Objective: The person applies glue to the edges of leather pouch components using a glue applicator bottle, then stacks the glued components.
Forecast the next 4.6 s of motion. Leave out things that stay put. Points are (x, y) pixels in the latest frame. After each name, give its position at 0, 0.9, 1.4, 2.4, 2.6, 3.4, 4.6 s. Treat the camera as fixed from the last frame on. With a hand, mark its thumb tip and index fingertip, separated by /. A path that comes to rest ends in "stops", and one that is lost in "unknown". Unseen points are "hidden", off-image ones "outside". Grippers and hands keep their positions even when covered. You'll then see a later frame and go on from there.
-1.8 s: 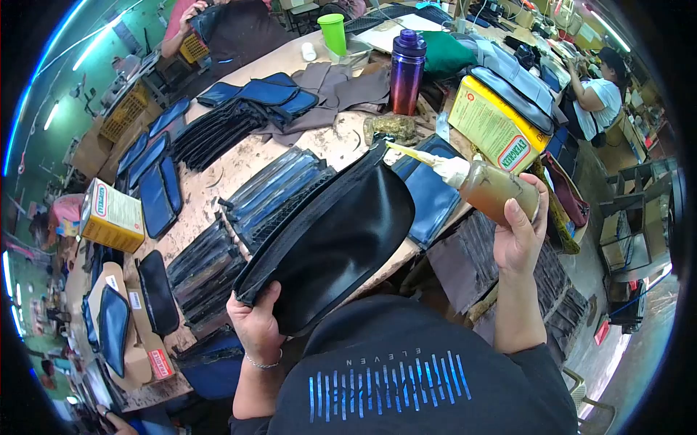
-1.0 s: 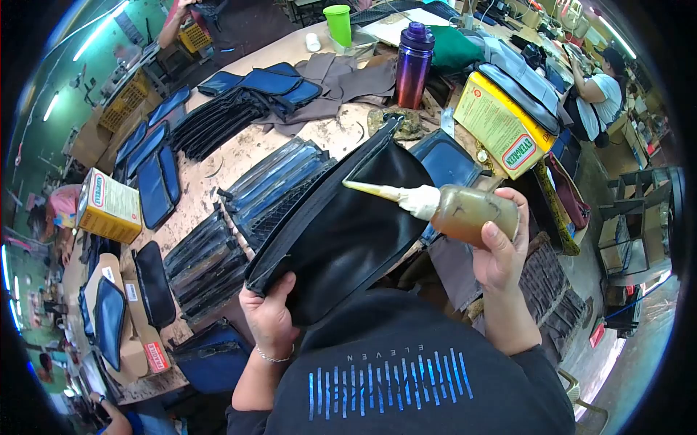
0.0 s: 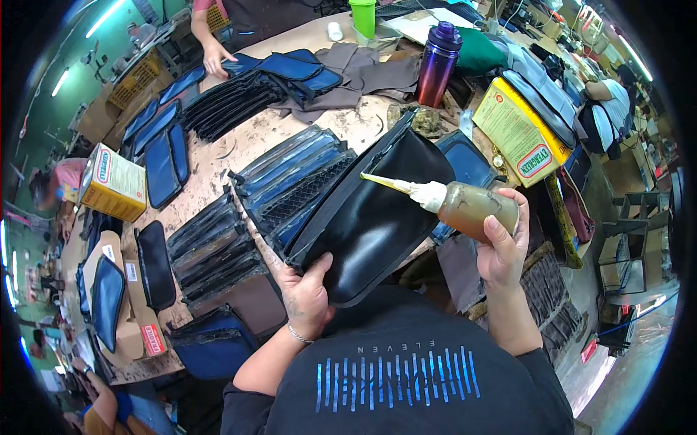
glue applicator bottle: (470, 210) (431, 254) (429, 266) (405, 120) (405, 134) stops
black leather zip pouch: (372, 212) (374, 209) (373, 205) (234, 205) (278, 129) (539, 101) (538, 114)
left hand: (329, 255)/(320, 237) (332, 254)/(326, 238) (331, 258)/(326, 246) (217, 268)/(225, 252) (274, 217)/(255, 203) (371, 234)/(354, 203) (426, 264)/(437, 242)
right hand: (490, 218)/(505, 191) (447, 267)/(463, 225) (445, 280)/(463, 233) (414, 127)/(432, 109) (421, 160)/(411, 136) (552, 102)/(541, 95) (389, 260)/(381, 195)

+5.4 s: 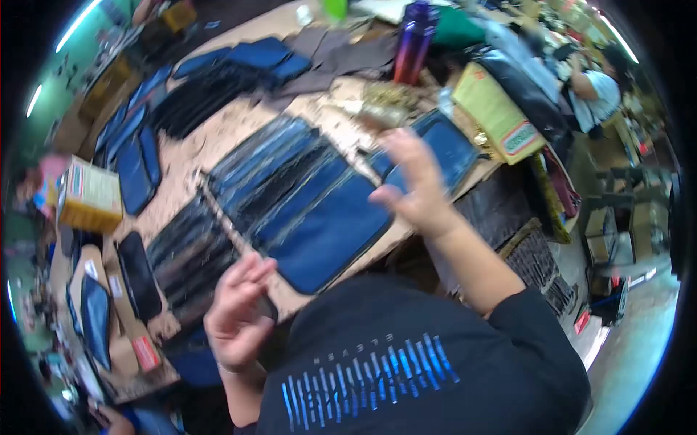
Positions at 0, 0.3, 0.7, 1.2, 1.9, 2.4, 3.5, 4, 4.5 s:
glue applicator bottle: (380, 114) (380, 114) (380, 114) (380, 114) (380, 114) (380, 114) (385, 104) (440, 126) (393, 146)
blue and black leather zip pouch: (258, 54) (258, 54) (258, 54) (256, 54) (265, 18) (312, 147) (236, 270) (246, 162) (236, 166)
left hand: (269, 327)/(256, 286) (185, 314)/(171, 291) (231, 282)/(226, 263) (242, 338)/(228, 320) (287, 223)/(277, 189) (284, 168)/(278, 153) (224, 291)/(198, 272) (220, 214)/(207, 170) (214, 206)/(195, 181)
right hand: (373, 199)/(384, 143) (443, 180)/(452, 160) (396, 148)/(402, 125) (287, 62)/(283, 59) outside (385, 178)/(386, 107) (390, 117)/(399, 89) (478, 157)/(465, 73) (434, 143)/(409, 107)

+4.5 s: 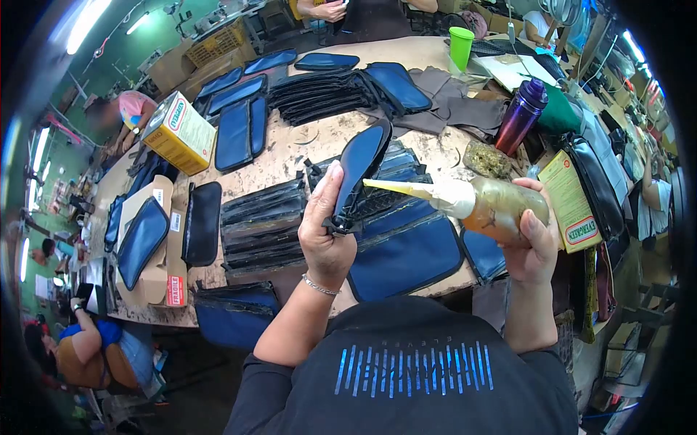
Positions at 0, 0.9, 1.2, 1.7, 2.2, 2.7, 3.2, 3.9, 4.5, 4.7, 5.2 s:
glue applicator bottle: (499, 208) (489, 223) (494, 217) (525, 251) (515, 260) (499, 268) (486, 289) (537, 206) (521, 208) (523, 194) (513, 219)
blue and black leather zip pouch: (358, 172) (353, 174) (353, 182) (297, 175) (280, 175) (269, 171) (278, 168) (360, 229) (365, 226) stops
left hand: (344, 197)/(339, 170) (338, 213)/(335, 173) (354, 212)/(342, 178) (310, 208)/(272, 179) (280, 217)/(227, 185) (271, 218)/(218, 193) (286, 203)/(236, 182) (321, 220)/(343, 213) stops
right hand: (530, 216)/(517, 182) (514, 235)/(518, 187) (530, 230)/(517, 186) (555, 258)/(541, 208) (539, 268)/(537, 216) (532, 276)/(523, 229) (516, 296)/(508, 245) (560, 220)/(556, 163) (544, 214)/(539, 170) (543, 198)/(538, 165) (534, 227)/(530, 182)

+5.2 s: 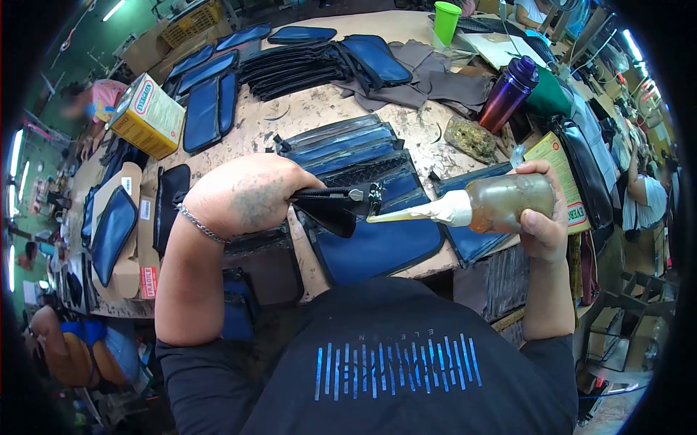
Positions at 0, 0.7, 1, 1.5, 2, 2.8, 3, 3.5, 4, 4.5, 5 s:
glue applicator bottle: (503, 203) (458, 203) (446, 163) (475, 129) (498, 160) (554, 192) (550, 206) (545, 248) (539, 251) (534, 250) (530, 251)
blue and black leather zip pouch: (329, 208) (355, 182) (365, 190) (390, 165) (377, 148) (369, 176) (386, 207) (394, 243) (393, 255) (389, 259) (382, 264)
left hand: (282, 201)/(312, 191) (367, 162)/(362, 151) (373, 148)/(367, 142) (313, 221)/(360, 197) (318, 198)/(319, 180) (296, 216)/(298, 189) (326, 235)/(328, 215) (340, 264)/(343, 251) (346, 282)/(350, 265) (347, 285)/(350, 265) (346, 288)/(351, 269)
right hand: (527, 214)/(523, 163) (495, 203)/(466, 170) (479, 174)/(461, 141) (507, 140)/(495, 126) (527, 168)/(498, 141) (576, 205)/(566, 180) (579, 219)/(571, 197) (557, 262)/(572, 233) (551, 256)/(565, 234) (545, 252)/(557, 233) (541, 252)/(553, 232)

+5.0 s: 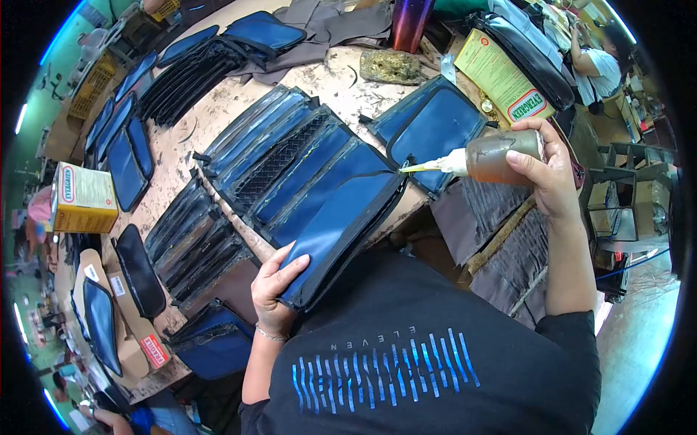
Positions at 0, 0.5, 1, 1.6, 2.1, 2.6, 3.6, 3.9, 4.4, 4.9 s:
glue applicator bottle: (499, 158) (491, 158) (485, 168) (474, 182) (462, 207) (446, 231) (572, 187) (554, 183) (576, 143) (491, 169)
blue and black leather zip pouch: (340, 236) (338, 238) (338, 238) (338, 241) (339, 245) (334, 247) (327, 244) (325, 248) (336, 208) (340, 209)
left hand: (315, 277)/(308, 256) (317, 278)/(308, 256) (314, 277)/(308, 257) (317, 282)/(307, 259) (314, 281)/(310, 261) (319, 283)/(310, 260) (301, 265)/(317, 233) (290, 262)/(315, 233) (276, 239)/(277, 220) (301, 248)/(295, 230)
right hand: (512, 155)/(517, 128) (505, 156)/(506, 125) (501, 162)/(501, 134) (494, 177)/(491, 142) (486, 205)/(481, 161) (471, 231)/(464, 173) (630, 240)/(603, 78) (608, 221)/(581, 85) (622, 171)/(596, 106) (507, 179)/(517, 154)

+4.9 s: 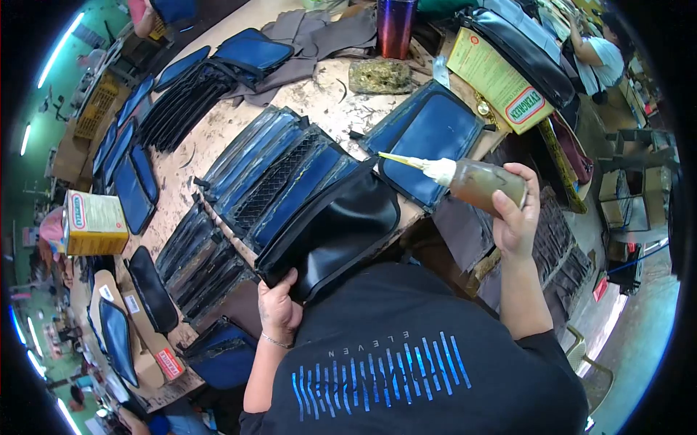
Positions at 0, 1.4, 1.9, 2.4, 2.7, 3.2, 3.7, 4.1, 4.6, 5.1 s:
glue applicator bottle: (481, 184) (466, 180) (456, 152) (447, 158) (438, 167) (426, 179) (410, 196) (397, 209) (380, 228) (377, 235)
blue and black leather zip pouch: (332, 231) (334, 214) (326, 193) (327, 196) (325, 200) (322, 204) (323, 209) (327, 210) (331, 204) (324, 199)
left hand: (296, 270)/(290, 253) (293, 259)/(288, 237) (288, 249)/(282, 224) (289, 251)/(286, 228) (291, 251)/(287, 229) (294, 252)/(290, 232) (291, 251)/(292, 233) (301, 254)/(296, 236) (305, 253)/(305, 235) (304, 251)/(303, 234)
right hand: (498, 194)/(510, 166) (485, 183)/(493, 162) (478, 153)/(490, 133) (466, 158)/(479, 138) (457, 167)/(470, 145) (445, 180)/(457, 153) unknown

